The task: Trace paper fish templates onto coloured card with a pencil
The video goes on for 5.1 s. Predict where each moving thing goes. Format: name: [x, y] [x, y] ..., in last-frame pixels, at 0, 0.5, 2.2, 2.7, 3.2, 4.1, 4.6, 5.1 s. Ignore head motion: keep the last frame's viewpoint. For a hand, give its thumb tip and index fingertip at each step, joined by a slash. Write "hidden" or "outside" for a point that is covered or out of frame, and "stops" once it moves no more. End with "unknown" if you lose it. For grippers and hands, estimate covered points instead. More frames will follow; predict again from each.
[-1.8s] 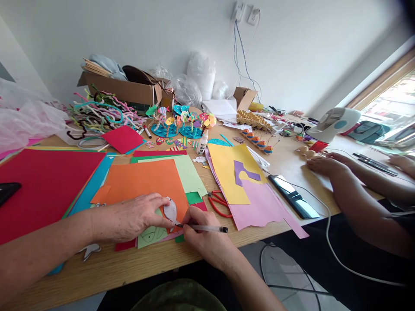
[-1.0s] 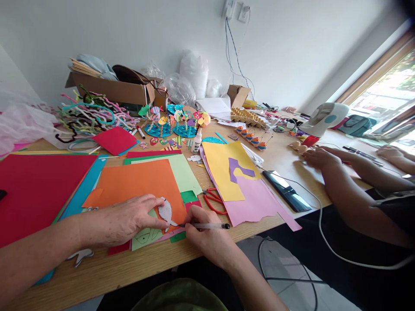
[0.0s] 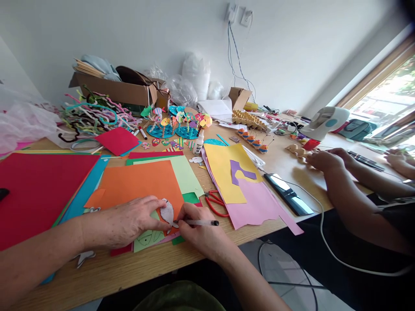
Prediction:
clear pen with black ends: [196, 223] [198, 220] [194, 213] [192, 210] [190, 204] [185, 196] stops
right hand: [184, 223]/[181, 227] [183, 220]/[182, 224] [181, 211]/[179, 214] [180, 209]/[178, 212] [178, 205]/[177, 206] [171, 198]/[170, 199] stops

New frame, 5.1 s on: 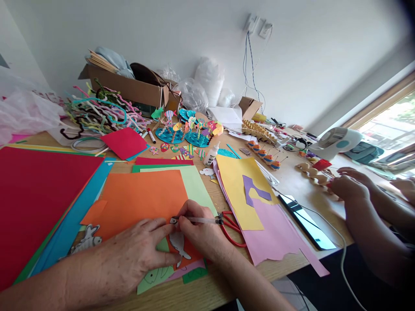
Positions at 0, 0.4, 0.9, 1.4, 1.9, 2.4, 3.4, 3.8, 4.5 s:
clear pen with black ends: [198, 220] [197, 219] [197, 219] [197, 219] [198, 219] [197, 219] [199, 236] [200, 235] [197, 239]
left hand: [151, 275]/[183, 262] [151, 274]/[182, 261] [149, 274]/[181, 261] [147, 277]/[182, 263] [148, 275]/[181, 262] [146, 272]/[180, 263] [160, 219]/[173, 235] [168, 218]/[175, 229] [171, 220]/[174, 228]
right hand: [184, 221]/[181, 223] [183, 221]/[182, 222] [183, 221]/[181, 223] [182, 221]/[180, 222] [183, 221]/[180, 223] [182, 225]/[178, 225] [184, 223]/[181, 226] [185, 221]/[182, 224] [179, 236]/[175, 237]

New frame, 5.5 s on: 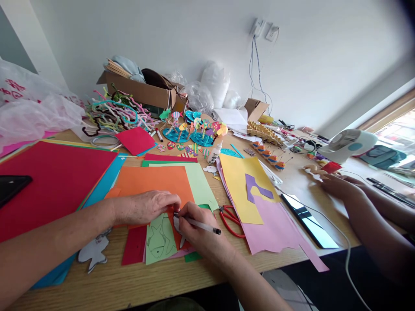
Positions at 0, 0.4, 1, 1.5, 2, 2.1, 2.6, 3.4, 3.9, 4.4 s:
clear pen with black ends: [198, 224] [199, 225] [198, 225] [199, 226] [199, 227] [200, 227] [201, 229] [203, 227] [241, 261] [235, 262]
left hand: [173, 207]/[177, 216] [173, 208]/[177, 218] [173, 207]/[177, 218] [173, 208]/[177, 219] [172, 208]/[177, 219] [172, 208]/[178, 219] [172, 208]/[178, 219] [170, 210]/[177, 219] [172, 219]/[187, 218] [170, 222]/[179, 220]
right hand: [183, 220]/[179, 223] [182, 222]/[179, 225] [181, 220]/[179, 222] [182, 223]/[179, 225] [184, 225]/[179, 227] [184, 225]/[179, 227] [186, 227]/[181, 230] [192, 231]/[187, 234] [216, 231]/[210, 233] [215, 236]/[207, 238]

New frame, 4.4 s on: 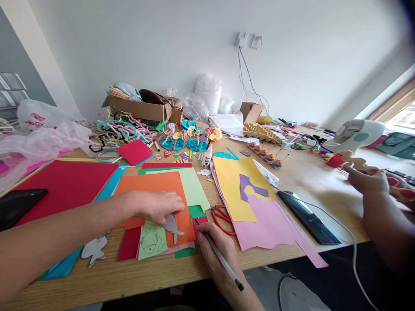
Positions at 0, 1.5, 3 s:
clear pen with black ends: [219, 255] [221, 234] [198, 250]
small white paper fish template: [171, 225] [190, 205] [95, 237]
left hand: [163, 222]/[170, 220] [164, 205]/[167, 192] [137, 175]/[138, 170]
right hand: [201, 232]/[195, 234] [204, 215]/[201, 212] [194, 244]/[182, 232]

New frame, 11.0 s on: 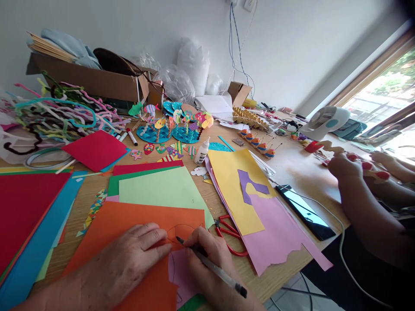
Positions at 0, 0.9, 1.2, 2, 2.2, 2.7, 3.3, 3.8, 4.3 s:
clear pen with black ends: [211, 266] [207, 258] [210, 262] [208, 258] [207, 257] [212, 264] [209, 258] stops
right hand: [194, 254]/[188, 255] [189, 243]/[184, 245] [192, 247]/[187, 251] [190, 243]/[185, 247] [190, 243]/[185, 246] [195, 251]/[189, 254] [191, 245]/[186, 247] stops

